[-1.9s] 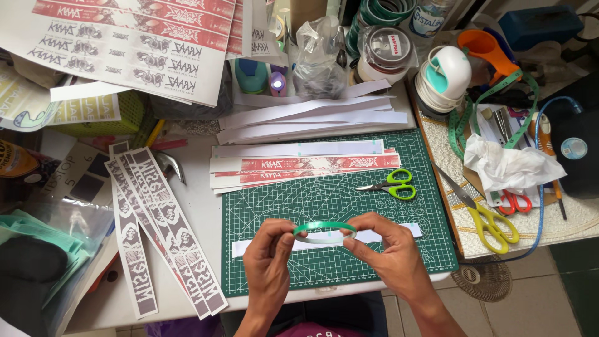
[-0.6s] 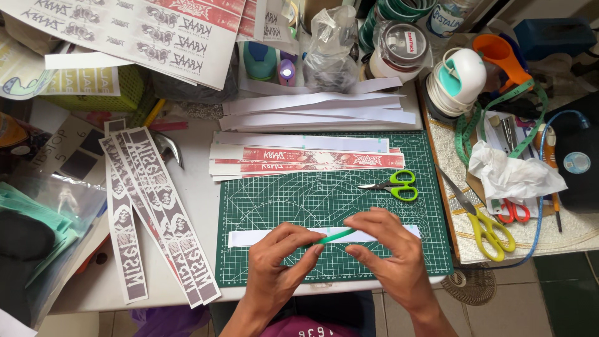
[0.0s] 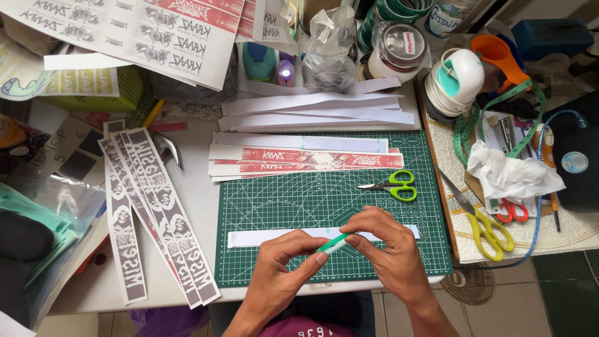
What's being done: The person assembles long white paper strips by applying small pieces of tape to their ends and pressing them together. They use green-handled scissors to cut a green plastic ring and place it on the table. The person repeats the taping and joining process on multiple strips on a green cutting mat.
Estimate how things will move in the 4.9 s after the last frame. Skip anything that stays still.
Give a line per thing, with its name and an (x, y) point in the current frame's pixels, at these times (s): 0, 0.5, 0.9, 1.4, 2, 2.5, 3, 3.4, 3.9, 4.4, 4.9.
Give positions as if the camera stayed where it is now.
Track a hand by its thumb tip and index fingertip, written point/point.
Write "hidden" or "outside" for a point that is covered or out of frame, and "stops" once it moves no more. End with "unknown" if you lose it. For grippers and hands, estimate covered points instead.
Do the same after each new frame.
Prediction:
thin green tape roll: (333, 243) (336, 256) (339, 253) (333, 237) (327, 250) (323, 253) (310, 243) (313, 245) (306, 237) (305, 232) (307, 224)
left hand: (325, 257)/(330, 245) (310, 262)/(338, 251) (322, 281)/(345, 244) (317, 254)/(324, 232) (313, 259)/(325, 239) (311, 261)/(326, 240) (304, 266)/(324, 239) (305, 261)/(324, 234) (329, 249)/(305, 204) (323, 244)/(306, 205) (326, 244)/(331, 221)
right hand: (344, 242)/(342, 230) (348, 232)/(343, 227) (346, 226)/(339, 224) (348, 236)/(348, 213) (331, 259)/(335, 247) (339, 260)/(338, 251) (340, 252)/(342, 243) (346, 245)/(343, 248) (343, 240)/(337, 242) (344, 237)/(337, 244) (345, 231)/(336, 234)

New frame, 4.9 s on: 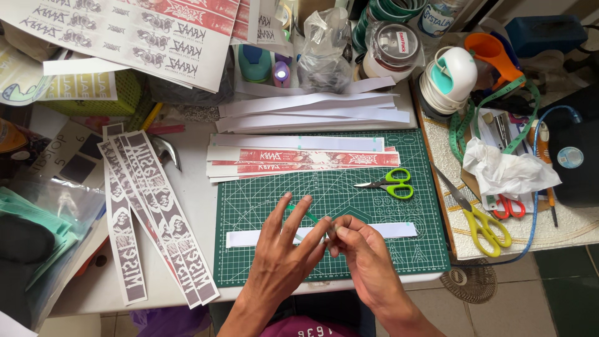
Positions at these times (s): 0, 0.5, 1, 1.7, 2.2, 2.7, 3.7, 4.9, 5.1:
thin green tape roll: (305, 223) (319, 254) (324, 254) (329, 280) (337, 323) (297, 306) (308, 309) (310, 292) (312, 289)
small green-handled scissors: (388, 183) (388, 183) (388, 183) (388, 183) (388, 183) (385, 194) (364, 285) (368, 256) (350, 256)
left hand: (324, 242)/(328, 219) (333, 259)/(328, 227) (340, 268)/(333, 229) (341, 298)/(339, 229) (329, 331)/(352, 284) (301, 327)/(312, 255) (316, 333)/(323, 259) (321, 318)/(313, 238) (323, 317)/(314, 239)
right hand: (343, 229)/(334, 233) (353, 230)/(351, 222) (329, 245)/(334, 233) (337, 242)/(339, 232) (352, 272)/(349, 279) (398, 201)/(389, 180) (379, 325)/(343, 280) (351, 285)/(341, 257) (331, 275)/(329, 247)

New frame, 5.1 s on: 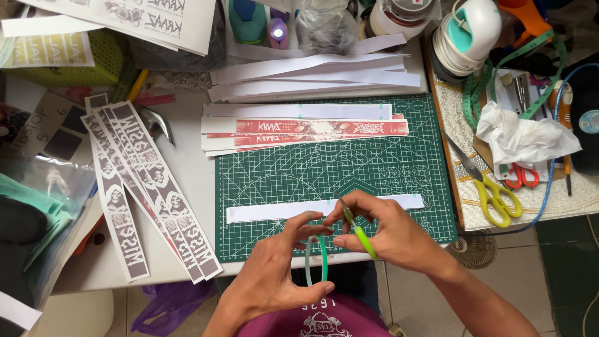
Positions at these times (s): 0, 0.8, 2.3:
thin green tape roll: (316, 262) (318, 270) (313, 282)
small green-handled scissors: (357, 229) (355, 225) (368, 255)
left hand: (328, 289)/(317, 212) (333, 295)/(326, 230) (323, 305)/(325, 239)
right hand: (336, 247)/(333, 219) (329, 238)/(335, 218) (372, 288)/(348, 257)

